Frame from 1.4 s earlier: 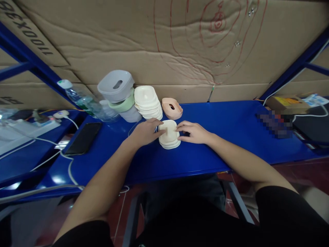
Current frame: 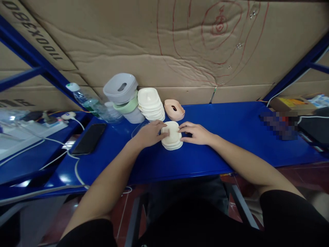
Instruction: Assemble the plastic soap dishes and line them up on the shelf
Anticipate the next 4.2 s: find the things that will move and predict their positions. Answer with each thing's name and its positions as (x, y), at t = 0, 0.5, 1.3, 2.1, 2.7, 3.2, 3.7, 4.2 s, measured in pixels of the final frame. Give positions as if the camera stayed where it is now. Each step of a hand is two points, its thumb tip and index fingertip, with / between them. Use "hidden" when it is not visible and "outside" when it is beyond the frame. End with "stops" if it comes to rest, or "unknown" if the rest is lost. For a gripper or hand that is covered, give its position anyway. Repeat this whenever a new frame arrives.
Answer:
cream soap dish base: (171, 133) (171, 133) (171, 133) (171, 132) (184, 114) (195, 126) (196, 130) (196, 130)
cream soap dish base: (172, 146) (172, 146) (172, 146) (172, 146) (172, 146) (172, 146) (171, 134) (169, 129)
peach slotted soap tray: (174, 108) (174, 108) (174, 108) (174, 108) (174, 108) (174, 108) (174, 108) (184, 110)
left hand: (168, 133)/(167, 128) (168, 133)/(167, 128) (168, 133)/(167, 128) (168, 133)/(167, 126) (167, 127)/(166, 121) (164, 133)/(160, 129) (173, 138)/(171, 129) (172, 142)/(177, 136)
right hand: (180, 140)/(177, 133) (180, 140)/(176, 133) (180, 141)/(176, 133) (179, 144)/(177, 140) (186, 131)/(185, 126) (188, 138)/(193, 133) (184, 127)/(182, 120) (184, 123)/(177, 121)

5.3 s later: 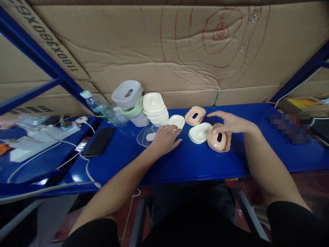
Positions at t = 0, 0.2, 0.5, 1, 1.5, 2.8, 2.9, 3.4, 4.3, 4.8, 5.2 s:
cream soap dish base: (200, 132) (200, 132) (201, 134) (206, 140) (206, 140) hidden hidden hidden hidden hidden hidden
peach slotted soap tray: (220, 138) (223, 137) (222, 128) (207, 124) (205, 131) (197, 136) stops
clear lid with sticker: (149, 136) (149, 136) (149, 136) (149, 136) (149, 136) (149, 136) (149, 136) (149, 136) (157, 129) (162, 114) (199, 129)
left hand: (180, 139)/(180, 131) (185, 141)/(184, 133) (202, 143)/(193, 131) (197, 138)/(189, 119) (198, 146)/(190, 132) (191, 140)/(186, 128) (184, 131)/(180, 126) (177, 133)/(175, 132) (158, 136)/(155, 137) (171, 125)/(168, 128) (203, 141)/(198, 140)
right hand: (212, 130)/(207, 117) (216, 130)/(213, 125) (220, 117)/(222, 116) (211, 129)/(207, 127) (209, 143)/(201, 127) (203, 144)/(196, 127) (203, 144)/(196, 128) (203, 145)/(195, 129) (204, 146)/(195, 128) (204, 144)/(198, 120) (201, 147)/(203, 115)

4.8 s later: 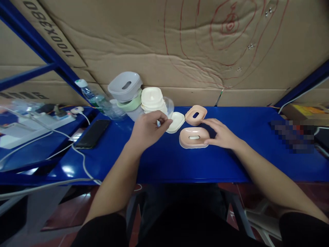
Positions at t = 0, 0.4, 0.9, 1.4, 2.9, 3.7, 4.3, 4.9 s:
peach slotted soap tray: (194, 137) (194, 137) (194, 137) (194, 137) hidden (257, 113) stops
peach slotted soap tray: (196, 115) (196, 115) (196, 115) (196, 115) (196, 115) (196, 115) (206, 115) (206, 115)
clear lid with sticker: (160, 110) (198, 130) (195, 135) (194, 135) hidden (258, 111) stops
left hand: (169, 122)/(165, 126) (201, 142)/(196, 141) (186, 143)/(185, 130) (182, 142)/(184, 131) (189, 144)/(187, 133) (189, 146)/(187, 134) (172, 132)/(164, 128) (172, 135)/(167, 130)
right hand: (202, 145)/(198, 120) (199, 148)/(203, 115) (202, 146)/(192, 127) (200, 148)/(192, 128) unknown

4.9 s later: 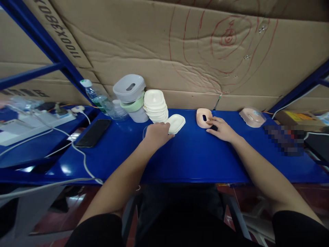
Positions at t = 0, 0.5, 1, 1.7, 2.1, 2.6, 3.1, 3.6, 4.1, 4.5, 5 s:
cream soap dish base: (175, 124) (185, 132) (190, 137) (193, 142) hidden hidden hidden hidden hidden hidden hidden
peach slotted soap tray: (204, 118) (206, 117) (207, 115) (193, 132) (191, 136) (193, 134) (193, 134) (193, 134) (193, 134) (193, 133) (198, 127)
clear lid with sticker: (146, 133) (146, 133) (146, 133) (146, 133) (146, 133) (153, 130) (188, 121) (194, 128) (194, 132) (193, 131) (199, 125)
left hand: (172, 136)/(166, 131) (178, 141)/(181, 142) (182, 145)/(183, 144) (186, 143)/(186, 122) (185, 147)/(185, 127) (170, 146)/(166, 138) (178, 125)/(172, 120) (182, 122)/(182, 123) (184, 128)/(182, 130) (185, 129)/(183, 128) (186, 130)/(181, 127)
right hand: (206, 130)/(205, 123) (209, 129)/(210, 125) (212, 122)/(213, 122) (205, 135)/(203, 119) (198, 147)/(194, 126) (200, 145)/(196, 125) (199, 145)/(206, 112) (198, 142)/(199, 117) (198, 144)/(197, 121) (200, 143)/(199, 119) (203, 135)/(202, 120)

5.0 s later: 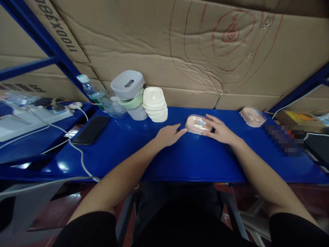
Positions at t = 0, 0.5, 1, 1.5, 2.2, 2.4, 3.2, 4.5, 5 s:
peach slotted soap tray: (198, 126) (234, 116) (237, 116) (237, 115) (238, 118) stops
clear lid with sticker: (199, 123) (234, 114) (237, 114) (237, 113) (239, 116) stops
cream soap dish base: (153, 95) (153, 95) (153, 95) (153, 97) (185, 108) (192, 132) (189, 135) (189, 135) hidden
grey slotted soap tray: (128, 83) (128, 83) (128, 83) (128, 83) (128, 83) (128, 83) (128, 84) (186, 128) (188, 130)
left hand: (186, 129)/(180, 126) (186, 136)/(182, 130) (173, 118)/(168, 108) (156, 109)/(154, 102) (177, 124)/(177, 120) (182, 139)/(184, 137) (134, 100)/(120, 89) (180, 139)/(176, 132) (157, 108)/(155, 105)
right hand: (203, 134)/(202, 119) (220, 121)/(224, 114) (230, 114)/(233, 108) (221, 117)/(224, 111) (215, 120)/(220, 106) (207, 129)/(203, 120) (204, 136)/(199, 129) (200, 139)/(196, 123) (201, 137)/(197, 124)

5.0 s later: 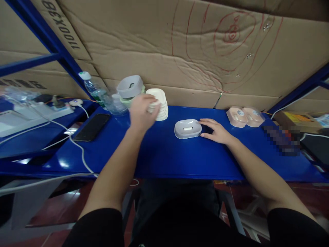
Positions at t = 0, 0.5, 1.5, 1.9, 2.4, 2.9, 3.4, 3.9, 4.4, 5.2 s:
grey slotted soap tray: (188, 128) (188, 128) (188, 128) (188, 128) (188, 128) (188, 128) (188, 128) (188, 128) (188, 128) (193, 124)
clear lid with sticker: (117, 102) (114, 101) (106, 88) (101, 79) (178, 102) (191, 124) (188, 126) (189, 126) (189, 126) (193, 121)
left hand: (158, 106)/(156, 103) (123, 101)/(113, 97) (114, 97)/(112, 99) (107, 92)/(104, 93) (156, 100)/(156, 107) (183, 122)/(180, 117) (181, 126)/(176, 127) (182, 126)/(177, 127) (182, 126)/(177, 129) (184, 132)/(178, 129)
right hand: (201, 136)/(198, 123) (202, 134)/(199, 124) (201, 135)/(199, 125) (202, 135)/(198, 125) (202, 131)/(213, 106) (196, 138)/(199, 112) (195, 136)/(195, 116) (196, 138)/(196, 119) stops

